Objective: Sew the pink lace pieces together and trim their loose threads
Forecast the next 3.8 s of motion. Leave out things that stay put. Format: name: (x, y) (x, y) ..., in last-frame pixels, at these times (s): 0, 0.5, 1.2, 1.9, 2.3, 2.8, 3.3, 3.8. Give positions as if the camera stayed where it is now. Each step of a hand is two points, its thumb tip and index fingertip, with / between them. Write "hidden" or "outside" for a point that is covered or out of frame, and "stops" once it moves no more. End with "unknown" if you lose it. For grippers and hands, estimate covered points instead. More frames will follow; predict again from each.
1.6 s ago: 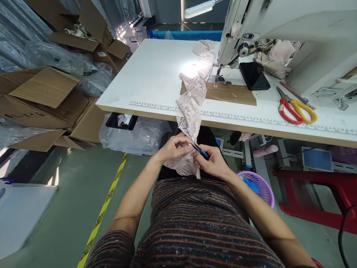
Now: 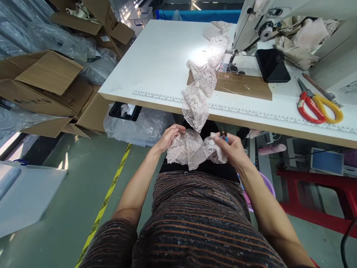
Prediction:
blue thread snips: (224, 137) (235, 131) (197, 142) (212, 136) (207, 139) (207, 168) (195, 136) (194, 139)
chain of pink lace pieces: (218, 43) (218, 43) (218, 43) (218, 43) (220, 36) (223, 32) (221, 42) (221, 42)
pink lace piece: (213, 150) (218, 142) (184, 154) (188, 149) (185, 153) hidden hidden hidden
pink lace piece: (195, 106) (195, 106) (195, 106) (195, 106) (190, 118) (191, 164) (188, 151) (186, 151)
pink lace piece: (203, 77) (203, 77) (203, 77) (203, 77) (202, 79) (195, 106) stops
pink lace piece: hidden hidden hidden hidden hidden (213, 69) (201, 106) (201, 106)
left hand: (180, 131)/(185, 132) (178, 141)/(178, 141) (190, 144)/(185, 143) (187, 140)/(187, 131) (174, 125)/(174, 119) (196, 151)/(195, 151) (192, 142)/(192, 143) (191, 141)/(190, 145)
right hand: (212, 138)/(212, 143) (224, 134)/(223, 136) (189, 145)/(182, 146) (202, 132)/(204, 127) (193, 136)/(195, 140) (194, 171)/(196, 173) (196, 134)/(193, 145) (193, 138)/(194, 149)

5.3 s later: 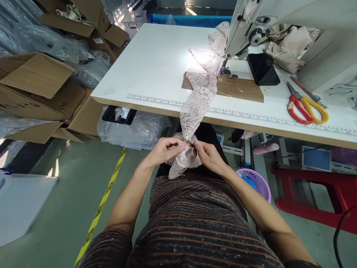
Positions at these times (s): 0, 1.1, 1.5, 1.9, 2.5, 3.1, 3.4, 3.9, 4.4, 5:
blue thread snips: (192, 145) (193, 151) (240, 126) (196, 141) (197, 143) (200, 140) (206, 134) (197, 154) (204, 149) (205, 143)
pink lace piece: (182, 156) (180, 159) (218, 142) (183, 158) (183, 154) (185, 153) (184, 152) (188, 170) (186, 155) (186, 153)
left hand: (188, 149)/(188, 151) (187, 150)/(184, 152) (178, 153)/(180, 153) (188, 154)/(170, 158) (187, 152)/(181, 149) (187, 148)/(185, 140) (176, 142)/(175, 140) (188, 143)/(187, 143) (193, 150)/(188, 147) (190, 146)/(183, 144)
right hand: (195, 143)/(196, 158) (184, 154)/(186, 153) (227, 131)/(223, 134) (186, 142)/(187, 146) (186, 149)/(188, 151) (192, 143)/(191, 148) (199, 138)/(198, 144) (187, 161)/(180, 162) (193, 150)/(194, 151) (191, 145)/(197, 150)

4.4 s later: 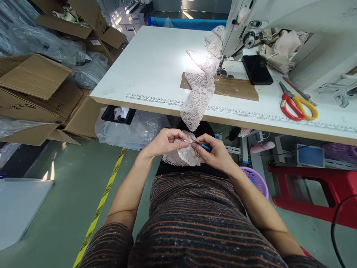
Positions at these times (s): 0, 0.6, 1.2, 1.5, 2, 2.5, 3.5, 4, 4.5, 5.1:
blue thread snips: (203, 146) (204, 140) (203, 135) (203, 135) (202, 134) (201, 134) (205, 135) (206, 133) (203, 134) (201, 144)
left hand: (192, 147)/(187, 144) (190, 143)/(182, 142) (188, 141)/(181, 137) (188, 141)/(186, 134) (188, 140)/(182, 140) (186, 136)/(183, 129) (183, 131)/(178, 124) (184, 130)/(179, 123) (184, 131)/(180, 125) (184, 135)/(182, 128)
right hand: (192, 147)/(193, 148) (190, 141)/(196, 147) (187, 140)/(195, 141) (187, 139)/(191, 139) (187, 140)/(192, 141) (189, 138)/(189, 138) (191, 140)/(194, 140) (191, 141)/(194, 136) (191, 140)/(195, 141) (193, 146)/(198, 150)

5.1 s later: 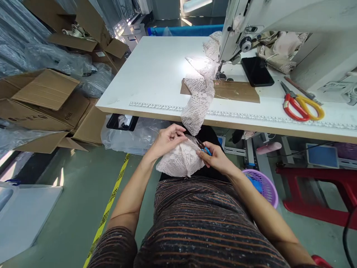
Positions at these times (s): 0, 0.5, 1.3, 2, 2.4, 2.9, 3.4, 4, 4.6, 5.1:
blue thread snips: (204, 148) (205, 130) (204, 175) (192, 144) (192, 145) (208, 136) (207, 131) (204, 172) (193, 144) (191, 147)
chain of pink lace pieces: (209, 57) (210, 56) (203, 71) (205, 70) (205, 70) (205, 70) (204, 70) (199, 92) (202, 89) (202, 89)
pink lace piece: (196, 112) (195, 113) (185, 172) (184, 164) (182, 163) (184, 156) (182, 155) hidden hidden hidden
pink lace piece: (199, 87) (198, 86) (188, 117) (190, 114) (190, 114) (190, 114) (190, 111) (190, 177) (187, 159) (185, 160)
left hand: (186, 140)/(184, 133) (188, 129)/(184, 131) (193, 152)/(192, 156) (190, 148)/(191, 150) (190, 147)/(189, 151) (184, 141)/(182, 144) (176, 138)/(176, 142) (194, 153)/(201, 154) (192, 149)/(192, 151) (189, 150)/(190, 154)
right hand: (196, 151)/(200, 154) (196, 127)/(196, 137) (190, 184)/(192, 186) (194, 142)/(194, 154) (192, 143)/(194, 154) (200, 132)/(205, 135) (203, 132)/(203, 129) (197, 174)/(194, 178) (195, 141)/(194, 152) (191, 144)/(193, 154)

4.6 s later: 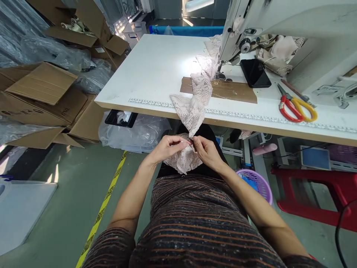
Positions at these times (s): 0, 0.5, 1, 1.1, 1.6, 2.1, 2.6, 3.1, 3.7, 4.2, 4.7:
blue thread snips: (191, 141) (189, 144) (208, 142) (213, 140) (186, 183) (200, 141) (229, 168) (254, 146) (243, 145) (237, 145) (234, 143)
pink lace piece: hidden hidden (174, 155) (173, 155) (182, 152) (182, 152) (183, 152) (185, 153) (185, 153) (181, 152) (181, 152)
pink lace piece: (185, 156) (183, 157) (192, 153) (196, 153) (167, 185) (182, 157) (202, 182) (232, 159) (222, 157) (221, 159) (219, 160)
left hand: (190, 146)/(190, 148) (187, 147)/(188, 151) (179, 140)/(183, 139) (177, 145)/(180, 140) (174, 144)/(174, 146) (188, 148)/(191, 148) (181, 179)/(182, 179) (172, 143)/(174, 143) (171, 150)/(173, 148) (193, 171)/(197, 165) (196, 172)/(202, 167)
right hand: (193, 139)/(191, 150) (189, 141)/(190, 151) (197, 145)/(198, 149) (202, 145)/(202, 149) (177, 197)/(171, 199) (188, 143)/(191, 143) (219, 183)/(222, 183) (247, 156)/(250, 158) (234, 154)/(234, 153) (231, 155)/(233, 156) (228, 157)/(230, 157)

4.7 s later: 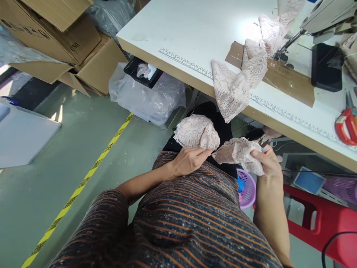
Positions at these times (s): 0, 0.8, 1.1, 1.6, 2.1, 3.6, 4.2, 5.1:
blue thread snips: (262, 142) (261, 141) (260, 141) (259, 141) (255, 139) (218, 136) stops
pink lace piece: (239, 153) (238, 153) (237, 153) (236, 151) (235, 149) (214, 145) stops
left hand: (205, 157)/(212, 155) (190, 128)/(189, 129) (188, 130)/(189, 127) (192, 135)/(193, 135) (199, 146)/(202, 147) (180, 125)/(179, 126) (192, 139)/(195, 139) (185, 122)/(184, 123)
right hand: (250, 153)/(249, 154) (248, 153)/(249, 155) (247, 152)/(248, 154) (246, 150)/(246, 151) (245, 149)/(244, 150) (210, 144)/(211, 146) (212, 144)/(213, 145) (212, 142)/(213, 144)

